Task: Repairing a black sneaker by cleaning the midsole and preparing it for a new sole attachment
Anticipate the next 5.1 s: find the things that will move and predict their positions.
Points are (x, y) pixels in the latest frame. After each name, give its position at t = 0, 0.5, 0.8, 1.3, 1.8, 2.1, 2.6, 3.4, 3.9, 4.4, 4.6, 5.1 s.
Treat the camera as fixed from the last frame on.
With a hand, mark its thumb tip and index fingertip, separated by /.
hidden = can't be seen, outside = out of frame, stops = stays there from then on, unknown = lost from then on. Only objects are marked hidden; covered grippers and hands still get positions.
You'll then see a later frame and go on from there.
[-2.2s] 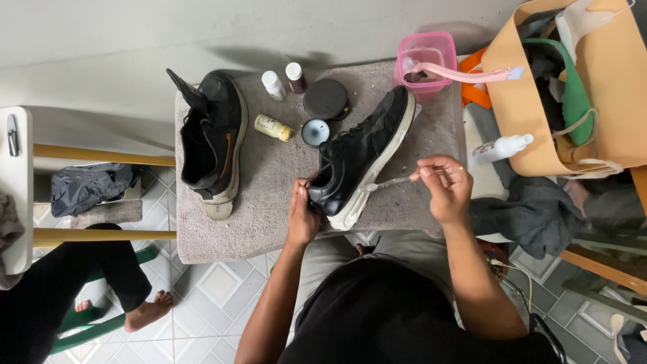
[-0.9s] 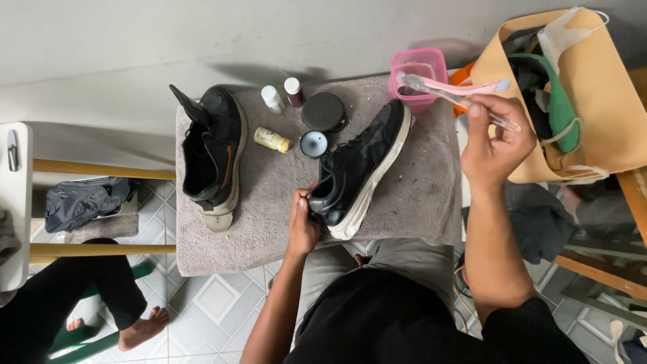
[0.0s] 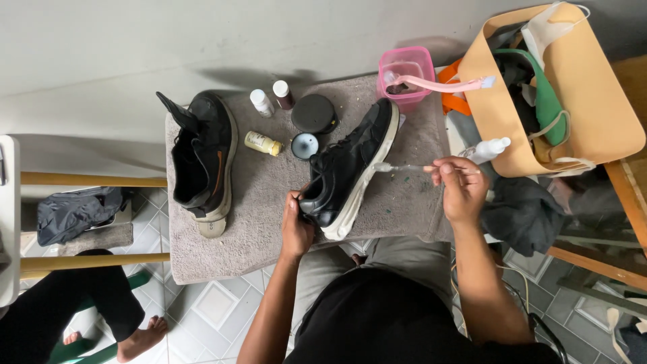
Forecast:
clear toothbrush: (420, 169) (412, 174) (417, 170) (403, 177) (392, 189) (402, 177) (402, 177) (401, 178) (382, 207) (401, 179) (369, 222) (372, 212)
right hand: (442, 164)/(436, 162) (431, 169)/(424, 168) (436, 170)/(430, 167) (421, 175)/(415, 173) (405, 182)/(398, 182) (420, 172)/(412, 172) (421, 169)/(414, 172) (420, 171)/(412, 171) (392, 199)/(386, 200) (420, 173)/(411, 175) (374, 214)/(371, 220) (382, 203)/(376, 206)

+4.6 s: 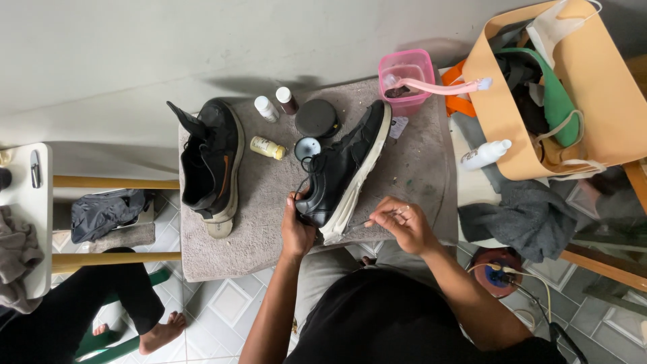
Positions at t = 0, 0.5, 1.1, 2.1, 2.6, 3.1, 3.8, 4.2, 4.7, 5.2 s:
clear toothbrush: (366, 223) (371, 214) (413, 166) (402, 82) (431, 146) (424, 151) (410, 172) (428, 157) (433, 149) (435, 128)
left hand: (287, 199)/(299, 200) (287, 199)/(299, 200) (287, 199)/(298, 201) (287, 201)/(297, 201) (311, 214)/(301, 204) (311, 211)/(302, 203) stops
right hand: (372, 216)/(369, 221) (381, 205)/(375, 208) (432, 163)/(426, 161) (396, 87)/(397, 83) (453, 140)/(447, 142) (439, 141)/(434, 143) (422, 163)/(419, 165) (447, 153)/(439, 153) (451, 147)/(444, 148) (452, 122)/(445, 128)

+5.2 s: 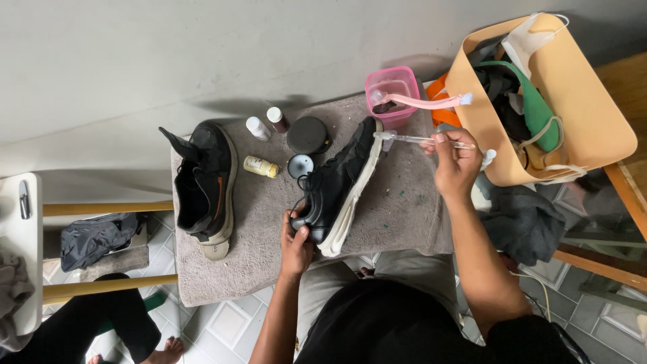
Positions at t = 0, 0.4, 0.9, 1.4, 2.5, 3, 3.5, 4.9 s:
black sneaker with white sole: (339, 185) (339, 186) (339, 186) (338, 185) (315, 220) stops
clear toothbrush: (423, 141) (424, 133) (424, 128) (429, 117) (419, 198) (409, 207) (398, 219) (419, 185)
left hand: (304, 226)/(297, 219) (305, 225)/(298, 217) (304, 225)/(298, 219) (304, 225)/(298, 218) (278, 253)/(264, 232) stops
right hand: (438, 134)/(432, 139) (441, 126)/(435, 133) (442, 121)/(436, 128) (445, 119)/(441, 116) (440, 200)/(430, 197) (432, 207)/(421, 205) (420, 216)/(407, 216) (441, 187)/(431, 186)

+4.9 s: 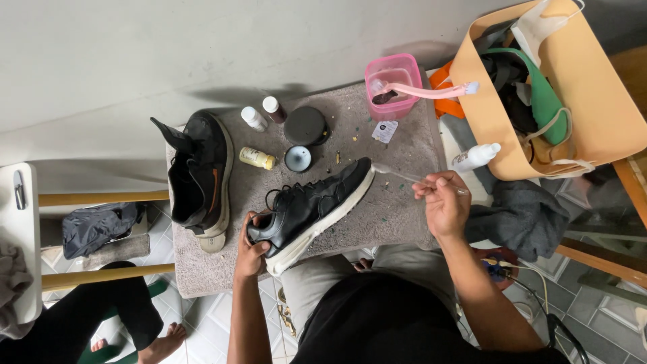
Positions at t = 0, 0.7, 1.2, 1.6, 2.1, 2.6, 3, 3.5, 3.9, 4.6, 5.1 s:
clear toothbrush: (417, 179) (410, 187) (401, 204) (410, 190) (388, 212) (417, 178) (418, 173) (410, 187) (416, 178) (412, 183) (401, 208)
right hand: (439, 182)/(430, 179) (434, 187)/(423, 187) (422, 202)/(411, 203) (438, 192)/(425, 193) (409, 210)/(396, 213) (445, 174)/(433, 177) (442, 170)/(431, 173) (437, 182)/(426, 184) (441, 175)/(431, 177) (438, 183)/(426, 184) (423, 212)/(410, 214)

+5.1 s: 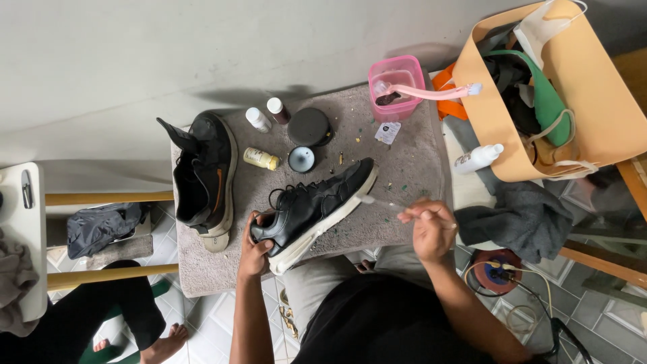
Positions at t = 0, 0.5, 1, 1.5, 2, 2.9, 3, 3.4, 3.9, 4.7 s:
clear toothbrush: (403, 208) (399, 211) (423, 111) (387, 103) stops
dark gray cloth: (523, 218) (523, 218) (523, 218) (523, 218) (532, 227) (380, 186) (414, 175) (382, 183) (339, 250) (353, 216)
right hand: (425, 213)/(412, 214) (422, 212)/(409, 215) (434, 121)/(432, 116) (528, 223)/(537, 231) (582, 232)/(591, 220) (377, 204)/(394, 200) (413, 189)/(435, 184) (385, 191)/(376, 167) (350, 254)/(320, 248) (362, 236)/(339, 210)

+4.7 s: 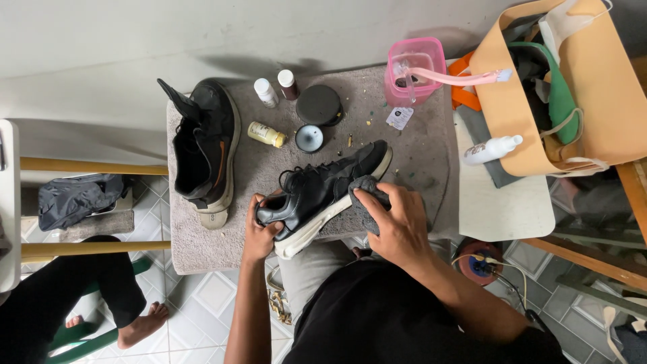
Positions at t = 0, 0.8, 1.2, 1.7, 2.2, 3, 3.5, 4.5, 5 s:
black sneaker with white sole: (322, 196) (324, 192) (357, 157) stops
dark gray cloth: (367, 198) (384, 222) (436, 180) (429, 184) (436, 192) (419, 186) (417, 186) (418, 195) (414, 192)
left hand: (286, 224)/(268, 208) (289, 222)/(270, 207) (326, 196)/(302, 189) (325, 195)/(299, 186) (318, 194)/(297, 185) (323, 195)/(299, 185) stops
right hand: (375, 219)/(355, 191) (391, 237)/(391, 189) (441, 193)/(471, 149) (459, 181)/(471, 181) (483, 176)/(486, 170) (443, 195)/(448, 190) (437, 184)/(442, 182) (361, 214)/(376, 212) (371, 220)/(384, 212)

